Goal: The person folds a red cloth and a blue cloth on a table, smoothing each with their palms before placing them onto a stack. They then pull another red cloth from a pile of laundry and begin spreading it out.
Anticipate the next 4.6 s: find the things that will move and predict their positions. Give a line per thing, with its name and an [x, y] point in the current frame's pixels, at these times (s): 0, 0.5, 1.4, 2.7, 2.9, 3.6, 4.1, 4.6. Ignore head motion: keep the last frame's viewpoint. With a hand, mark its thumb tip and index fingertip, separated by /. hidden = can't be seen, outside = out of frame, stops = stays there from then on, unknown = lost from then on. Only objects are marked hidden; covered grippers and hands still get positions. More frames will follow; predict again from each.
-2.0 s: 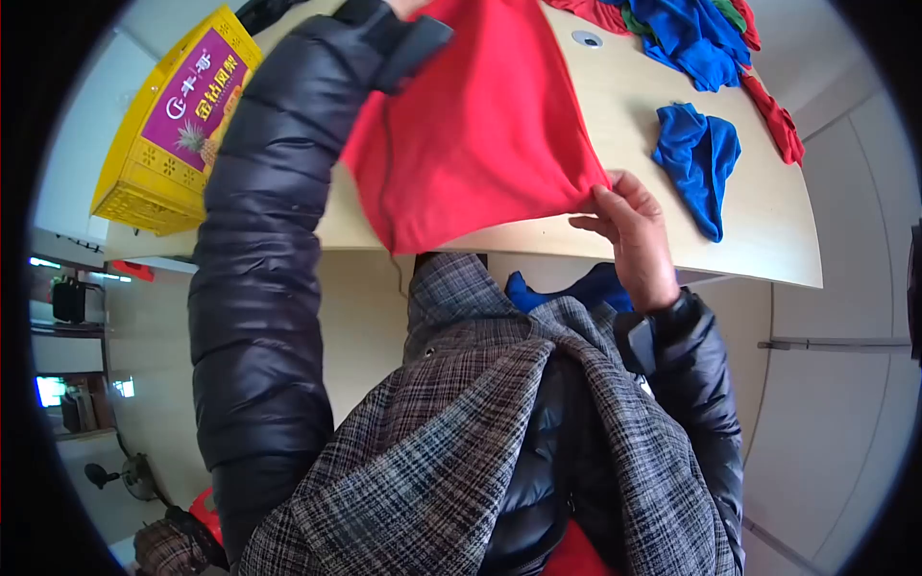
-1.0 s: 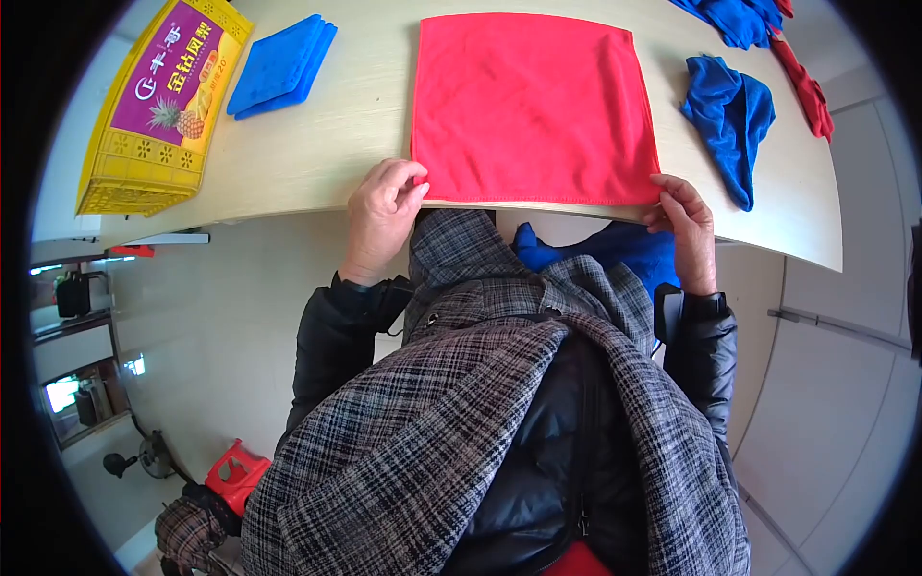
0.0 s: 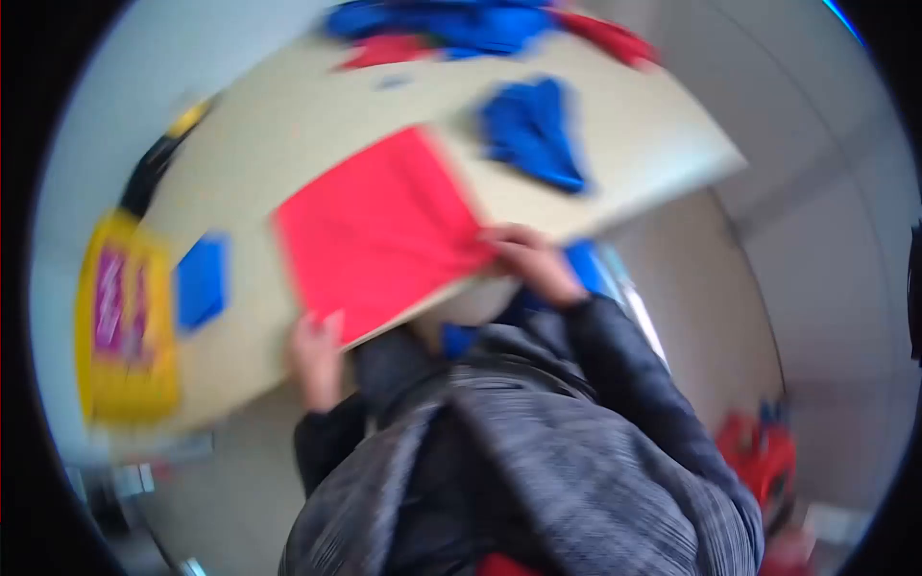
red cloth: [377, 230] [386, 219] [385, 230] [375, 227] [373, 225] [350, 196] [342, 194] [376, 201]
left hand: [335, 319]/[321, 317] [330, 313]/[317, 311] [327, 336]/[330, 334] [308, 337]/[301, 327] [314, 342]/[309, 326] [205, 304]/[200, 299] [142, 194]/[144, 184] [283, 311]/[283, 304]
right hand: [498, 247]/[485, 243] [502, 233]/[492, 232] [502, 236]/[493, 234] [491, 226]/[483, 219] [485, 219]/[477, 214] [473, 103]/[461, 97] [430, 20]/[420, 16] [497, 220]/[490, 216]

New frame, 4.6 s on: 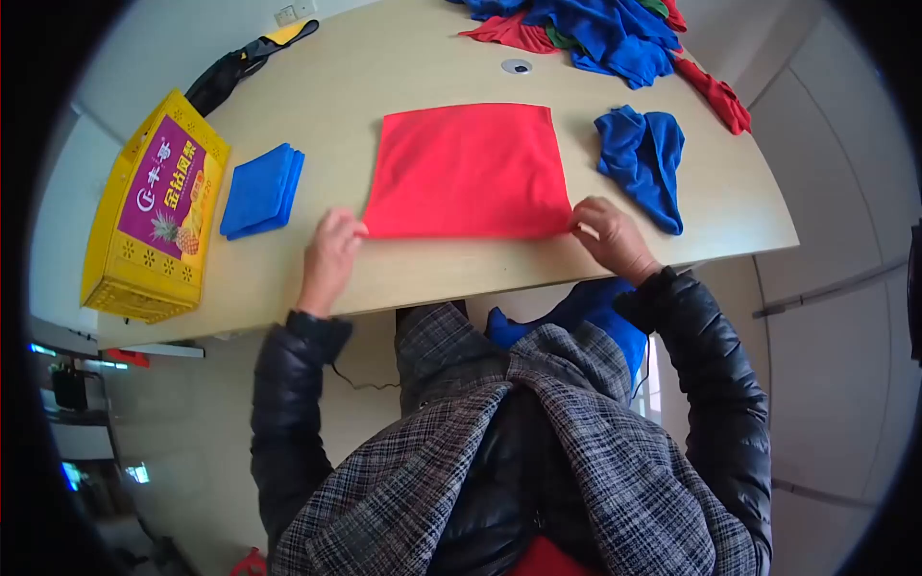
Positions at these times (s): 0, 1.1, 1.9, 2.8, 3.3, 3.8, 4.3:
red cloth: [468, 173] [472, 210] [472, 210] [472, 210] [472, 210] [472, 210] [467, 242]
left hand: [353, 237]/[357, 230] [507, 307]/[518, 261] [504, 306]/[516, 262] [405, 177]/[389, 150] [414, 259]/[397, 222] [403, 310]/[401, 273] [374, 321]/[367, 310]
right hand: [582, 225]/[579, 220] [509, 218]/[497, 182] unknown

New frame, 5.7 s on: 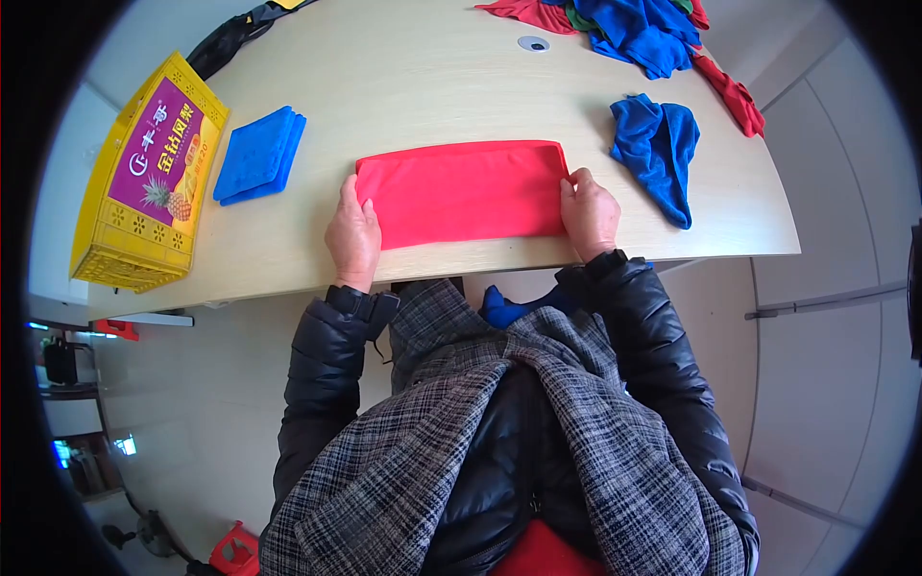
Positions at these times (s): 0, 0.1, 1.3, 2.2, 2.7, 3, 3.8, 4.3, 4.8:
red cloth: [462, 193] [462, 194] [461, 196] [461, 206] [460, 206] [460, 206] [460, 206] [460, 206] [442, 207]
left hand: [368, 201]/[354, 175] [369, 204]/[349, 178] [366, 242]/[351, 238] [363, 248]/[345, 225] [356, 251]/[340, 228] [454, 238]/[449, 203] [403, 212]/[382, 179] [377, 207]/[348, 198] [351, 194]/[358, 186]
right hand: [565, 181]/[574, 184] [564, 187]/[576, 183] [572, 216]/[582, 194] [568, 216]/[571, 197] [583, 217]/[593, 192] [454, 243]/[460, 201] unknown

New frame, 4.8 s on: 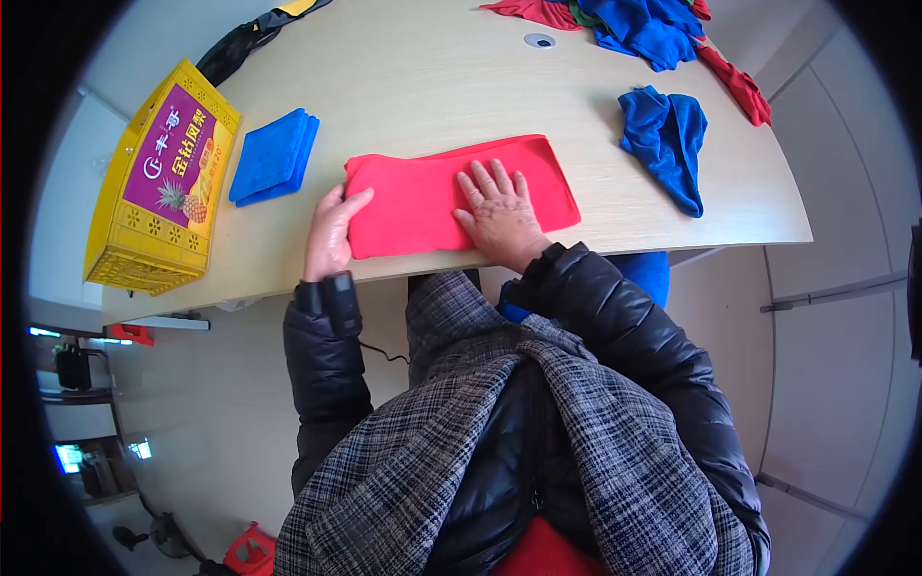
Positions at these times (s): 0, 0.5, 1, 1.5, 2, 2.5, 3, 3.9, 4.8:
red cloth: [458, 197] [499, 184] stops
left hand: [368, 188]/[374, 180] [474, 138]/[475, 136] [527, 158]/[520, 159] [470, 191]/[462, 168] [491, 214]/[483, 174] [482, 228]/[469, 182] [489, 228]/[487, 198] [438, 231]/[443, 197] [478, 215]/[456, 173]
right hand: [454, 214]/[460, 174] [464, 260]/[457, 219] [489, 298]/[475, 263] [489, 295]/[474, 246] [492, 294]/[474, 247] [499, 184]/[506, 147] [499, 182]/[507, 146] unknown

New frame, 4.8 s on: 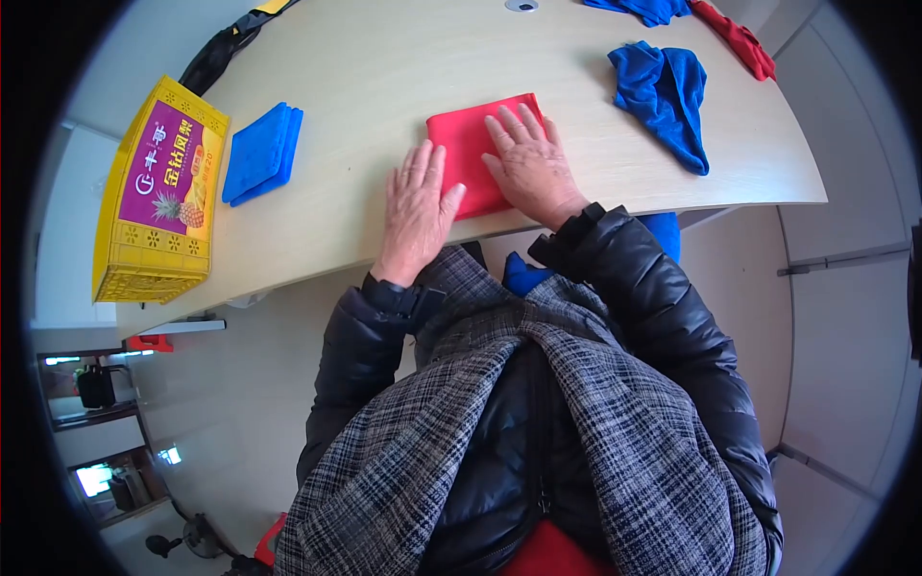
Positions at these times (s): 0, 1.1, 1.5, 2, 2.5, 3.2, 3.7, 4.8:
left hand: [461, 187]/[435, 146] [496, 192]/[482, 149] [456, 201]/[440, 167] [472, 208]/[465, 178] [460, 201]/[461, 177] [447, 224]/[448, 193] [486, 233]/[477, 185] [511, 245]/[500, 196]

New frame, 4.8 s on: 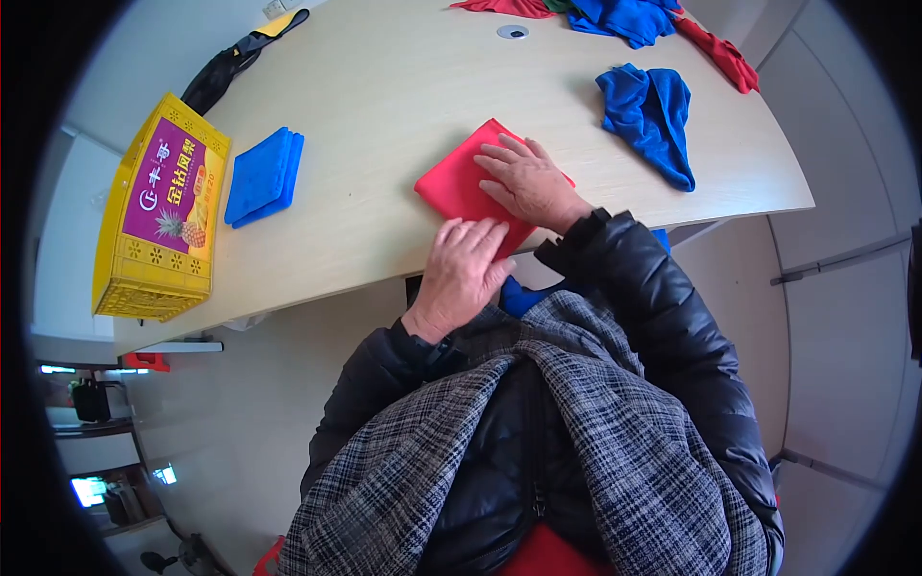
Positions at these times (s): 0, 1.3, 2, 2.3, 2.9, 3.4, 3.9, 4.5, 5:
red cloth: [493, 189] [484, 193] [484, 193] [484, 193] [312, 247] [249, 166] stops
blue cloth: [648, 115] [648, 115] [648, 115] [648, 115] [648, 115] [648, 115] [648, 115] [640, 108] [536, 180]
left hand: [508, 266]/[496, 220] [501, 186]/[486, 150] [496, 214]/[484, 173] [464, 254]/[452, 229] [277, 250]/[286, 236] [234, 176]/[237, 174] [229, 205]/[237, 206] [366, 221]/[366, 217] [457, 217]/[452, 201]
right hand: [481, 192]/[476, 158] [476, 207]/[484, 162] [513, 187]/[519, 149] [504, 193]/[511, 153] [501, 218]/[495, 183] [511, 214]/[507, 178] [521, 213]/[518, 183] [630, 127]/[632, 133] [541, 202]/[539, 197]

